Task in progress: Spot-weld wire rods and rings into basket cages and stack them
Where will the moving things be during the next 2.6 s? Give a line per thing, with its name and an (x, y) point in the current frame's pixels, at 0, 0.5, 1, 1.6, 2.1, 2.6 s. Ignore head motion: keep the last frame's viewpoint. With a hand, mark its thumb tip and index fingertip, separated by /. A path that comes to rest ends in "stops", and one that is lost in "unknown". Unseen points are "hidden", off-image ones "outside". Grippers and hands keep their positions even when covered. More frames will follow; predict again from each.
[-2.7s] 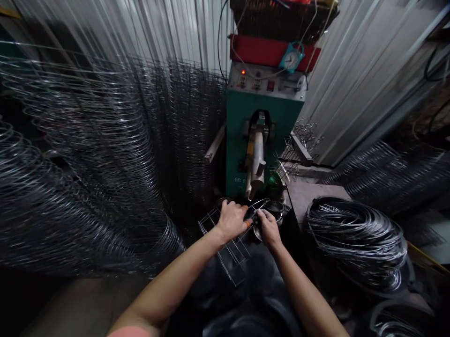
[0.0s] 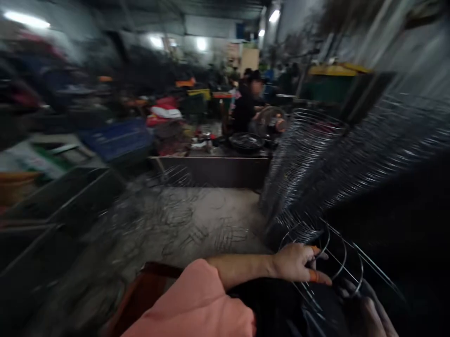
curved wire basket cage: (329, 267) (178, 174) hidden hidden hidden hidden
curved wire basket cage: hidden hidden hidden (338, 231) outside outside
left hand: (331, 283)/(327, 256) (199, 164)/(193, 169) unknown

